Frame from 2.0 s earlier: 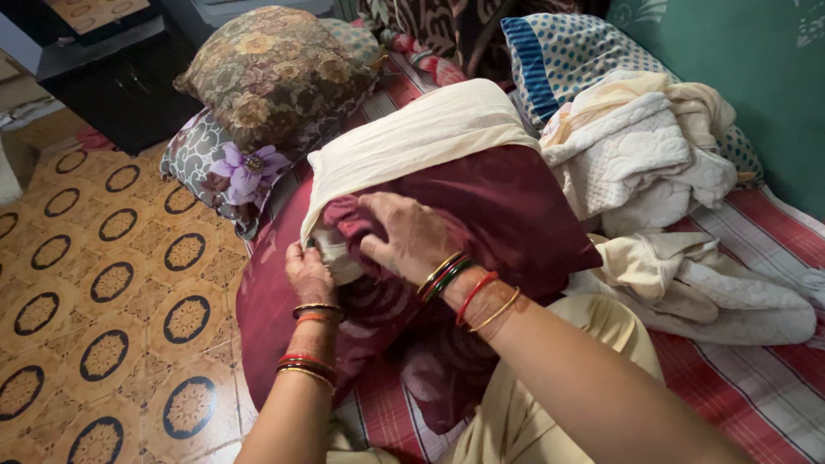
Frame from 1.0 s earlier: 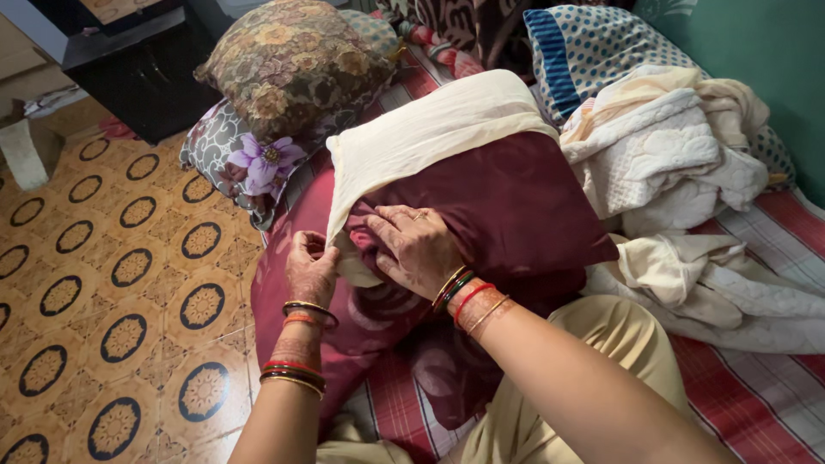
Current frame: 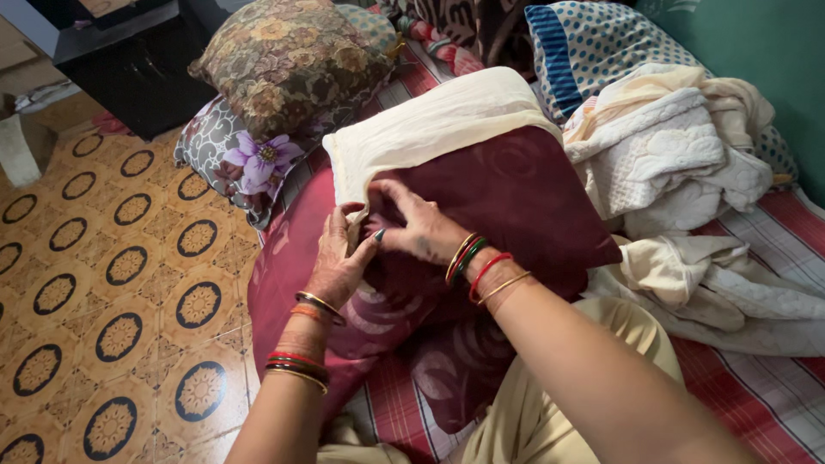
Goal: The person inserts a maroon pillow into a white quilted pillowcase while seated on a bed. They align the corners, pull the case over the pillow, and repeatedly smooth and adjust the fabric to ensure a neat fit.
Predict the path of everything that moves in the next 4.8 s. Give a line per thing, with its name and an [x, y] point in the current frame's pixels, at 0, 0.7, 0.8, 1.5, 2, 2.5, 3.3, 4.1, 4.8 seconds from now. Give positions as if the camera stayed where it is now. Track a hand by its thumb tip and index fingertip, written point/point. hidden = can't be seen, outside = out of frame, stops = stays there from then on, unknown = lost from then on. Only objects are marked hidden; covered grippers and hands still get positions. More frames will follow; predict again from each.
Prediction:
maroon pillow: [480, 196] [484, 202] [485, 202] [479, 209] [477, 209] [476, 207] [471, 223] [473, 236] [474, 232]
white quilted pillowcase: [432, 124] [430, 132] [431, 131] [430, 133] [430, 135] [429, 132] [432, 137] [437, 144] [439, 145]
left hand: [379, 238]/[359, 203] [399, 257]/[363, 222] [402, 250]/[365, 211] [405, 252]/[399, 210] [415, 242]/[411, 195] [409, 234]/[399, 201] [437, 227]/[441, 191] [431, 232]/[431, 196] [487, 305]/[484, 204]
right hand: [379, 240]/[375, 186] [401, 214]/[404, 185] [405, 207]/[412, 183] [440, 180]/[441, 162] [425, 196]/[421, 184] [436, 213]/[437, 163] [487, 177]/[483, 164] [558, 191]/[552, 177] [549, 174]/[553, 174]

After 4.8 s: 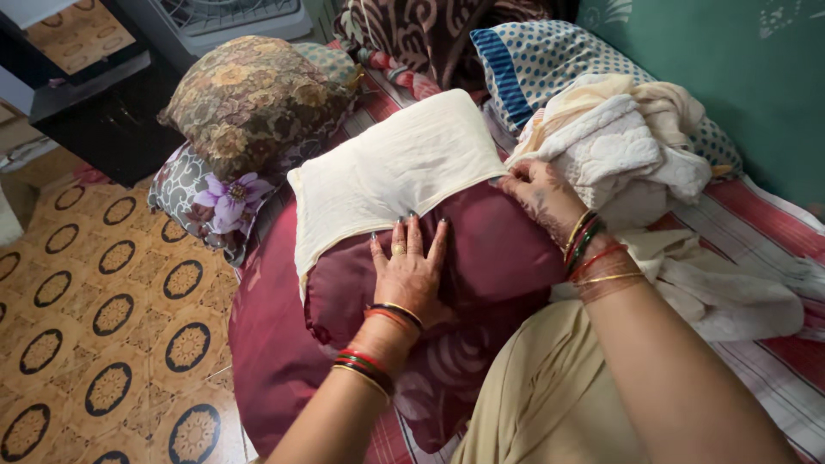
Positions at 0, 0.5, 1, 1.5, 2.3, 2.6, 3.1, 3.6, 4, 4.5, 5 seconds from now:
maroon pillow: [436, 247] [428, 225] [518, 124] [454, 205] [426, 254] [431, 258] [432, 256] [425, 263] [423, 262] [429, 254] [420, 247]
white quilted pillowcase: [393, 168] [385, 154] [410, 22] [415, 138] [417, 160] [420, 159] [421, 159] [423, 159] [412, 161] [409, 158] [402, 153]
left hand: [455, 317]/[440, 220] [458, 265]/[400, 191] [485, 205]/[426, 167] [389, 255]/[410, 250] [346, 261]/[329, 236] [346, 254]/[338, 245] [347, 267]/[341, 249] [331, 236]/[324, 230] [320, 264]/[317, 250] [347, 246]/[363, 224] [309, 217]/[306, 208]
right hand: [501, 184]/[506, 184] [469, 173]/[467, 145] [336, 122]/[319, 87] [331, 225]/[324, 207] [384, 287]/[374, 219] [399, 347]/[363, 260] [387, 316]/[374, 238] [373, 272]/[372, 222] [479, 190]/[497, 162] [485, 178]/[510, 132] [483, 174]/[506, 136]

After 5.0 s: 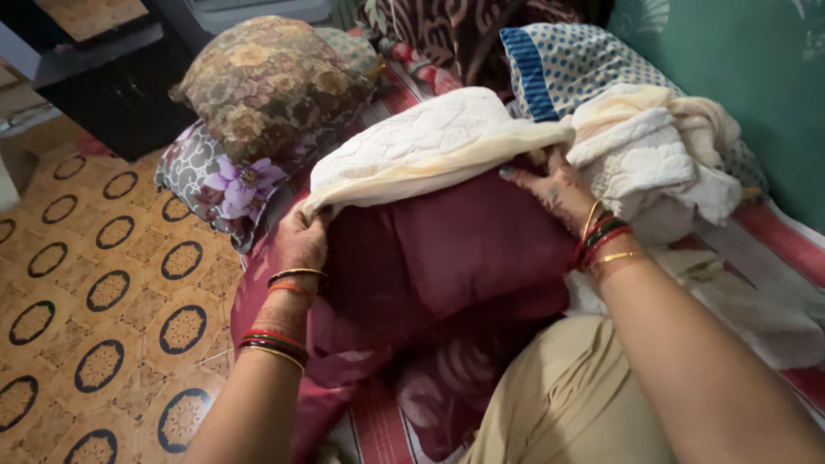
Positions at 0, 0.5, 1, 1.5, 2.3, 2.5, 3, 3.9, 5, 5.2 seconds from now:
maroon pillow: [445, 245] [433, 250] [430, 250] [441, 259] [428, 239] stops
white quilted pillowcase: [425, 148] [417, 152] [413, 152] [415, 162] [420, 168] [424, 167] [432, 167] [420, 171] [432, 176] [424, 173]
left hand: [326, 207]/[323, 198] [379, 214]/[374, 184] [327, 217]/[330, 213] [389, 236]/[363, 181] [398, 204]/[364, 170] [396, 204]/[352, 175] [396, 213]/[353, 182] [386, 191]/[371, 154] [362, 179]/[332, 163] [315, 204]/[285, 194]
right hand: [508, 175]/[532, 138] [451, 203]/[450, 161] [487, 160]/[482, 151] [483, 190]/[460, 146] [423, 179]/[428, 144] [463, 142]/[484, 112] [377, 199]/[374, 165] [407, 189]/[401, 156] [418, 189]/[412, 160] [417, 188]/[412, 161]

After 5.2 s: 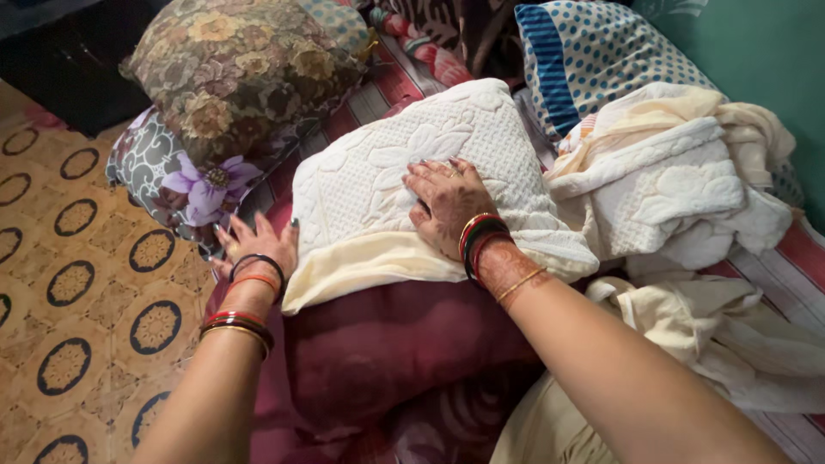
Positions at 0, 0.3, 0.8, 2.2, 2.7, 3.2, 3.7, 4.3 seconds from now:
maroon pillow: [419, 325] [419, 325] [419, 325] [432, 363] [440, 436] [448, 394] [444, 381] [466, 396]
white quilted pillowcase: [423, 193] [426, 187] [422, 188] [418, 187] [428, 181] [429, 187] [423, 197] [430, 208]
left hand: [295, 220]/[259, 208] [401, 238]/[383, 197] [373, 256]/[355, 214] [314, 277]/[304, 275] [297, 306]/[290, 294] [308, 318]/[295, 299] [303, 311]/[294, 305] [323, 348]/[307, 335]
right hand: [415, 212]/[409, 178] [415, 208]/[404, 172] [495, 249]/[474, 198] [498, 226]/[497, 177] [365, 367]/[324, 319] [349, 336]/[323, 304] [364, 349]/[355, 281] [356, 330]/[351, 284]

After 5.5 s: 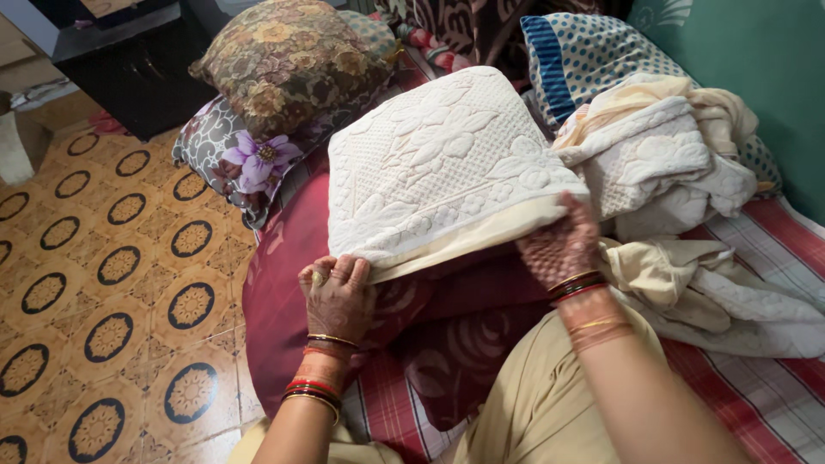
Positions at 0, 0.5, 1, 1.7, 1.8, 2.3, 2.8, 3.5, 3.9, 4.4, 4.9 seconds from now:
white quilted pillowcase: [445, 174] [443, 179] [446, 173] [443, 167] [445, 167] [445, 168] [443, 165] [444, 169] [440, 191] [445, 186] [443, 185]
left hand: [372, 282]/[366, 264] [375, 289]/[370, 271] [363, 265]/[347, 261] [321, 251]/[332, 248] [324, 252]/[334, 249] [364, 249]/[379, 247] [384, 256]/[384, 234] [361, 227]/[365, 225] [340, 279]/[339, 244] [404, 205]/[374, 161] [417, 221]/[393, 186]
right hand: [566, 190]/[542, 187] [565, 214]/[556, 216] [573, 195]/[559, 187] [548, 192]/[533, 175] [550, 194]/[532, 176] [503, 213]/[491, 203] [514, 210]/[512, 206] [575, 163]/[548, 167] [561, 215]/[554, 214] [447, 173]/[453, 124] [482, 183]/[495, 142]

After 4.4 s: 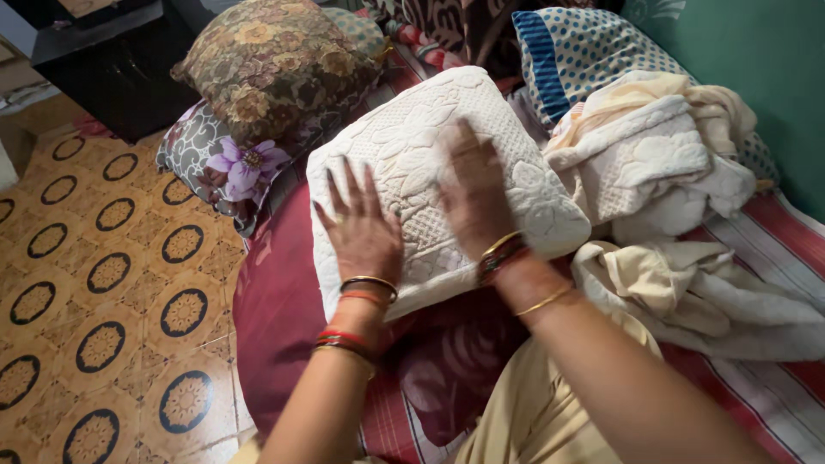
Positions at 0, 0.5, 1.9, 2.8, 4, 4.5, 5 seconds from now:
left hand: [394, 214]/[361, 169] [408, 229]/[383, 193] [427, 189]/[412, 152] [420, 150]/[402, 121] [415, 179]/[384, 151] stops
right hand: [437, 181]/[442, 131] [474, 188]/[486, 146] [462, 167]/[468, 128] [461, 172]/[466, 131] [437, 126]/[442, 98] [440, 93]/[441, 70] [456, 132]/[455, 103]

